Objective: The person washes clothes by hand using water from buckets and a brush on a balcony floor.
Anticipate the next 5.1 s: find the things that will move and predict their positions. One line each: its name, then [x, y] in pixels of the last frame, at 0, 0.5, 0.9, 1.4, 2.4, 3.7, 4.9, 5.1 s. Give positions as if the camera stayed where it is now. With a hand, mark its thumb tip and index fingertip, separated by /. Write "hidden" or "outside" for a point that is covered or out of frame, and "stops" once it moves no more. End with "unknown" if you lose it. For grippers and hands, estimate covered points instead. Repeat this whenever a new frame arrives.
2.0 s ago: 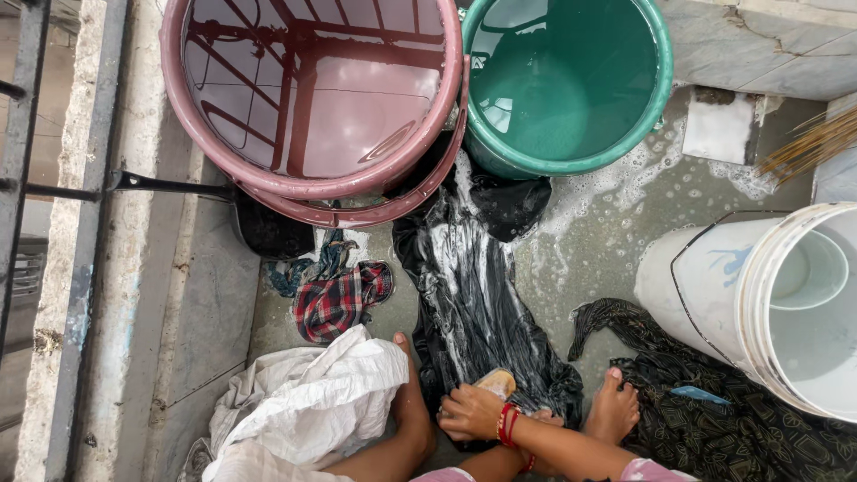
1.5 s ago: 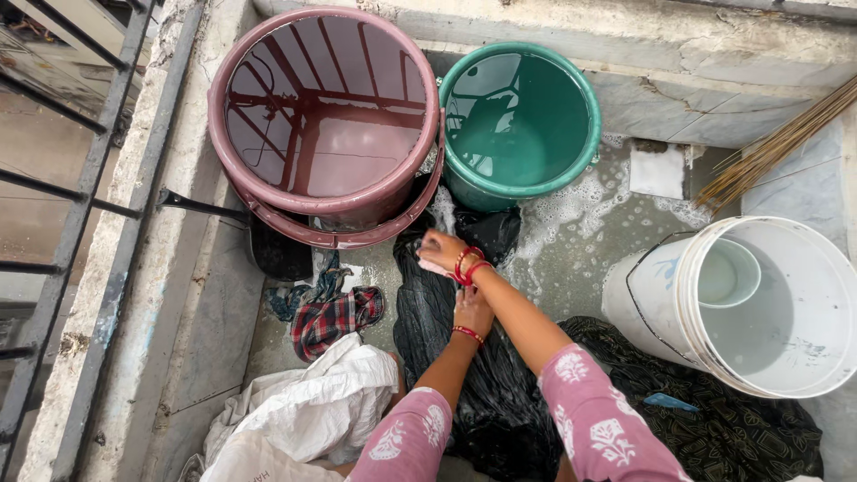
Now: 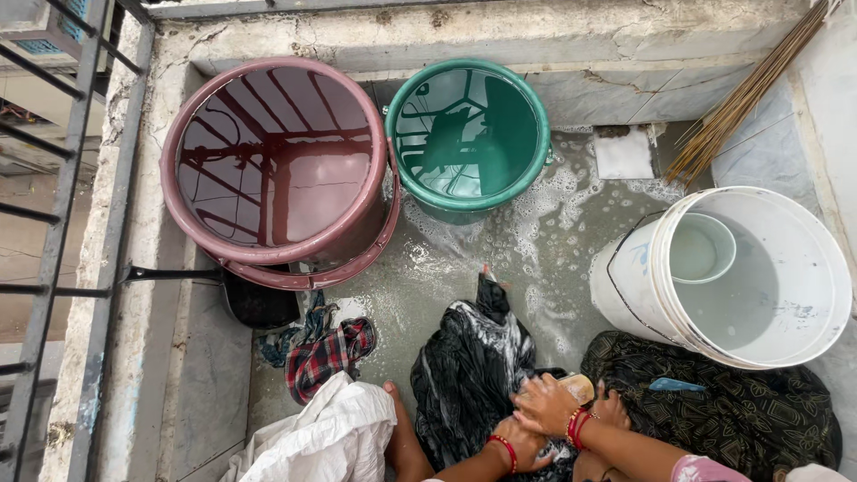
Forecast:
black wet garment: [475, 375] [477, 378] [496, 386] [495, 338] [489, 390] [504, 329] [493, 354] [501, 354]
wooden scrub brush: [569, 391] [539, 390] [540, 284] [603, 340] stops
small white and purple paint tub: [700, 248] [700, 248] [700, 248] [700, 248] [700, 248] [684, 256] [722, 268] [693, 298]
left hand: [554, 452]/[539, 434] [566, 459]/[555, 442] [523, 480]/[539, 438] [491, 276]/[497, 235] [503, 393]/[491, 341] [505, 413]/[492, 373] [543, 418]/[521, 372] [552, 415]/[532, 369]
right hand: [509, 408]/[507, 386] [480, 401]/[482, 385] [496, 266]/[505, 256] [509, 266]/[523, 249] [487, 338]/[510, 320] [732, 245]/[746, 241] [820, 297]/[826, 300] [790, 321]/[802, 313]

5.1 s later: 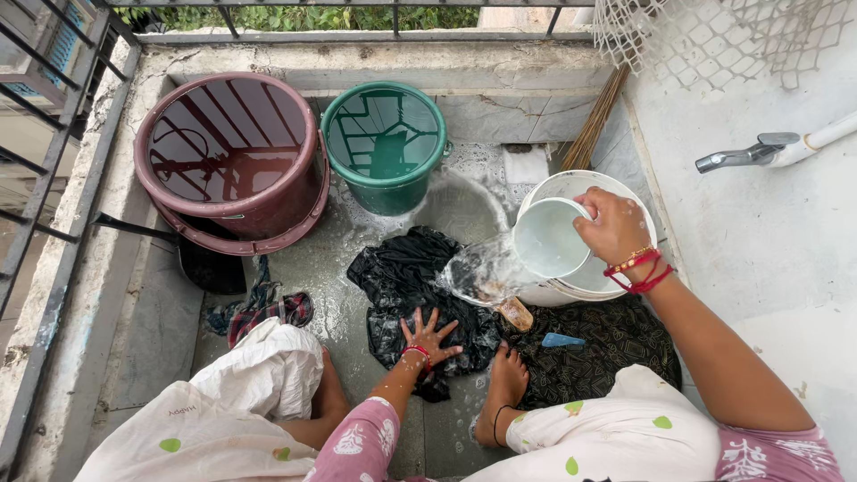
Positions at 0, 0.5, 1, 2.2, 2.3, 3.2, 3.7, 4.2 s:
black wet garment: [422, 301] [424, 282] [419, 277] [434, 235] [433, 248] [424, 228] [419, 272] [414, 267]
small white and purple paint tub: [553, 237] [565, 192] [572, 230] stops
left hand: [463, 352]/[451, 320] [461, 308]/[443, 291] [433, 349]/[420, 312] [429, 245]/[431, 235] [430, 248]/[438, 245] [429, 238]/[421, 245] [428, 248]/[424, 248] [424, 250]/[417, 253]
right hand: [579, 218]/[587, 212] [567, 199]/[563, 177] [432, 316]/[435, 288] [432, 248]/[437, 242] [435, 250]/[435, 251] [435, 239]/[442, 242] [435, 252]/[437, 249] [433, 247]/[439, 244]

